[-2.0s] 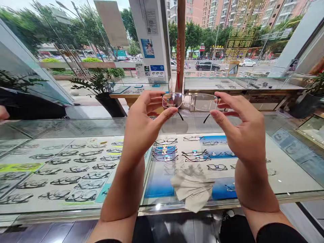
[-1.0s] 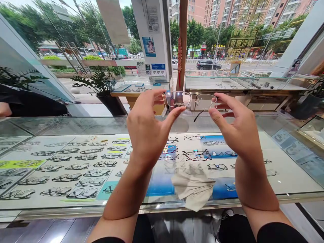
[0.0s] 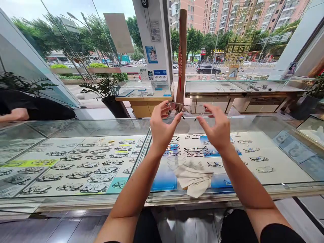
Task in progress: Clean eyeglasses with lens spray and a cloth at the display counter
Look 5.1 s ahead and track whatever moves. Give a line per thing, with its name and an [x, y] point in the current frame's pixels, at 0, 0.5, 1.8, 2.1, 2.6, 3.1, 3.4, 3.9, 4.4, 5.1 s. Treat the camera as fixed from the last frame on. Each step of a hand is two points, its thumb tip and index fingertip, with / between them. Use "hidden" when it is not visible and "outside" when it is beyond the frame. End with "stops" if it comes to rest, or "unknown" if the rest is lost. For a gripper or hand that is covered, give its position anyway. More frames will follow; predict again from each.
thin metal-framed eyeglasses: [187, 109] [185, 127] [185, 130] [186, 130] [190, 136] [192, 134] [190, 134] [187, 131] [191, 133] [193, 139]
left hand: [183, 113]/[169, 101] [182, 130]/[170, 121] [184, 133]/[174, 124] [183, 132]/[173, 124] [189, 140]/[185, 128] [183, 134]/[181, 132] [190, 138]/[189, 139] [189, 138]/[183, 132] [186, 139]/[185, 133] [189, 144]/[190, 136]
right hand: [198, 116]/[201, 104] [193, 132]/[196, 123] [199, 127]/[199, 127] [198, 127]/[199, 126] [194, 136]/[194, 138] [192, 133]/[192, 135] [190, 133]/[189, 135] [190, 134]/[186, 129] [206, 124]/[205, 125] [197, 131]/[194, 138]

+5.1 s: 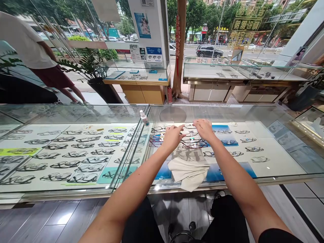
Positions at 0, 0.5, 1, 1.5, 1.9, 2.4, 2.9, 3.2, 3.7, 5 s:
thin metal-framed eyeglasses: [189, 130] [188, 130] [184, 123] [179, 124] [184, 126] [184, 125] [185, 125] [185, 124] [191, 119] [181, 120]
left hand: [184, 135]/[186, 126] [185, 136]/[187, 127] [182, 124]/[183, 128] [182, 125]/[180, 127] [187, 127]/[183, 130] [186, 126]/[182, 130] [183, 125]/[182, 128] [181, 125]/[178, 128] [178, 124]/[175, 126] [177, 120]/[180, 125]
right hand: [194, 121]/[190, 129] [189, 123]/[187, 130] [194, 119]/[183, 121] [188, 125]/[180, 124] [185, 126]/[186, 128] [186, 127]/[186, 129] [186, 127]/[186, 128] [188, 125]/[187, 126] [198, 117]/[197, 117] [187, 128]/[185, 130]

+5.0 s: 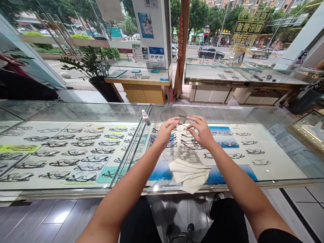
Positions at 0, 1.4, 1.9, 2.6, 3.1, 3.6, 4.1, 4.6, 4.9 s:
thin metal-framed eyeglasses: [183, 120] [187, 123] [188, 124] [191, 123] [196, 116] [198, 115] [195, 120] [186, 125] [185, 125]
small white spray bottle: [146, 117] [146, 117] [146, 117] [146, 117] [145, 117] [144, 113] [166, 123] [174, 126] [175, 126]
left hand: [179, 121]/[182, 125] [180, 126]/[179, 130] [182, 128]/[181, 132] [182, 126]/[182, 129] [151, 117]/[137, 110] [151, 118]/[147, 115] [160, 109]/[169, 125] [180, 122]/[178, 128] [180, 122]/[177, 129]
right hand: [189, 128]/[187, 130] [185, 134]/[183, 137] [185, 136]/[183, 138] [185, 134]/[184, 136] [191, 125]/[189, 126] [192, 123]/[190, 124] [194, 123]/[194, 126] [187, 128]/[185, 131] [185, 130]/[184, 133]

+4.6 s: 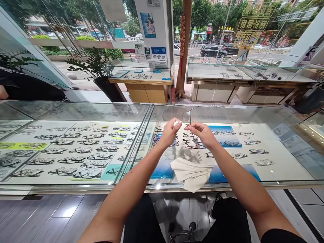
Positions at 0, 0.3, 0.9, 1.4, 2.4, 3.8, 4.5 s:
thin metal-framed eyeglasses: [188, 124] [187, 124] [190, 124] [190, 123] [193, 120] [205, 114] [208, 113]
small white spray bottle: [176, 125] [177, 125] [177, 126] [176, 126] [183, 132] hidden [149, 119]
left hand: [181, 121]/[180, 127] [182, 121]/[179, 128] [176, 114]/[181, 129] [177, 115]/[179, 129] [190, 130]/[181, 137] unknown
right hand: [189, 127]/[187, 130] [187, 129]/[186, 132] [190, 126]/[188, 129] [191, 125]/[188, 129] [194, 121]/[193, 126] [208, 114]/[204, 116] [211, 111]/[207, 114]

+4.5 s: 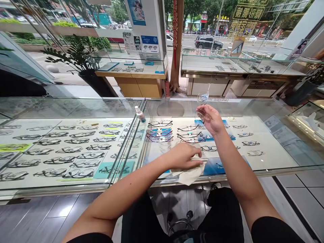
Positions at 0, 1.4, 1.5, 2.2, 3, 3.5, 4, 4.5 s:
thin metal-framed eyeglasses: [202, 107] [195, 112] [194, 113] [187, 116] [186, 116] [185, 117] [187, 116] [181, 117]
beige cleaning cloth: [191, 171] [182, 133] [184, 133] [184, 136] [184, 136] [181, 136] [183, 137] [174, 133]
left hand: [203, 164]/[199, 159] [183, 120]/[183, 127] [184, 121]/[184, 128] [188, 126]/[191, 133] [192, 130]/[189, 127] [189, 127]/[187, 125] [184, 121]/[189, 124] [171, 112]/[179, 115]
right hand: [204, 105]/[201, 108] [198, 111]/[196, 116] [197, 112]/[195, 116] [189, 117]/[188, 120] [187, 118]/[185, 121] [185, 121]/[182, 124] [188, 119]/[185, 122] [185, 122]/[185, 127]

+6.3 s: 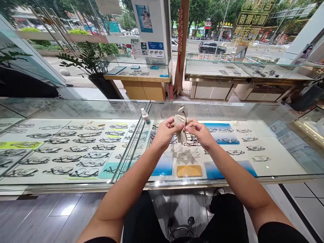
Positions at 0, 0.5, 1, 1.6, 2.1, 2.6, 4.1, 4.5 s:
thin metal-framed eyeglasses: [184, 120] [184, 121] [182, 121] [179, 119] [183, 121] [181, 123] [196, 118] [205, 111]
beige cleaning cloth: [180, 129] [180, 129] [179, 131] [180, 133] [181, 127] [179, 131] [181, 129] [203, 166]
left hand: [187, 125]/[184, 121] [189, 127]/[185, 124] [188, 123]/[183, 125] [178, 116]/[180, 124] [186, 125]/[183, 116] [187, 123]/[180, 123] [177, 116]/[180, 125] [205, 157]/[201, 154]
right hand: [185, 128]/[184, 132] [185, 129]/[183, 133] [182, 131]/[180, 135] [182, 132]/[184, 136] [187, 127]/[187, 132] [183, 131]/[186, 136] [198, 118]/[197, 124] [207, 112]/[205, 117]

